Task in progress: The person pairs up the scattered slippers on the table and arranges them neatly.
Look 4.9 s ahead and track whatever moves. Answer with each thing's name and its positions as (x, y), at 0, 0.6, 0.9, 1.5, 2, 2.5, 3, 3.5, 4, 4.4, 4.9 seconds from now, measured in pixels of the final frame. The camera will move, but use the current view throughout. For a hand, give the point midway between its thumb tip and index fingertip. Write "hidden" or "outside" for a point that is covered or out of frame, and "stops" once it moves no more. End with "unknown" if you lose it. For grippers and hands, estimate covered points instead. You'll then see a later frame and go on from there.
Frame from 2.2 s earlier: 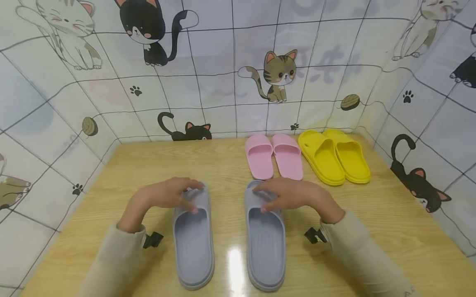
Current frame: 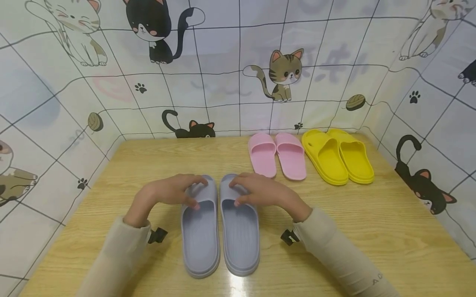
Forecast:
gray slide slipper: (201, 225) (202, 221) (203, 215) (202, 211) (202, 210) (202, 210) (202, 209) (202, 207) (203, 198) (204, 193) (203, 192)
gray slide slipper: (239, 224) (238, 220) (237, 213) (236, 210) (236, 210) (236, 210) (236, 206) (236, 201) (235, 196) (235, 191) (234, 191)
left hand: (207, 196) (208, 192) (207, 187) (211, 188) (218, 203) (216, 207) (215, 208) (216, 210) (217, 196) (217, 199) (216, 201)
right hand: (235, 196) (236, 192) (236, 185) (235, 190) (229, 221) (225, 226) (226, 221) unknown

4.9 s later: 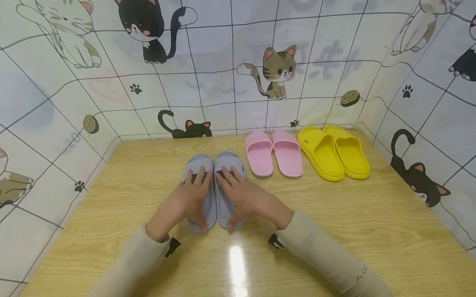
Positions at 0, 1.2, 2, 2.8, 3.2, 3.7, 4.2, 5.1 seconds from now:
gray slide slipper: (199, 191) hidden (199, 180) (200, 175) (200, 173) (201, 170) (202, 169) (203, 166)
gray slide slipper: (231, 190) hidden (229, 179) hidden hidden (229, 170) stops

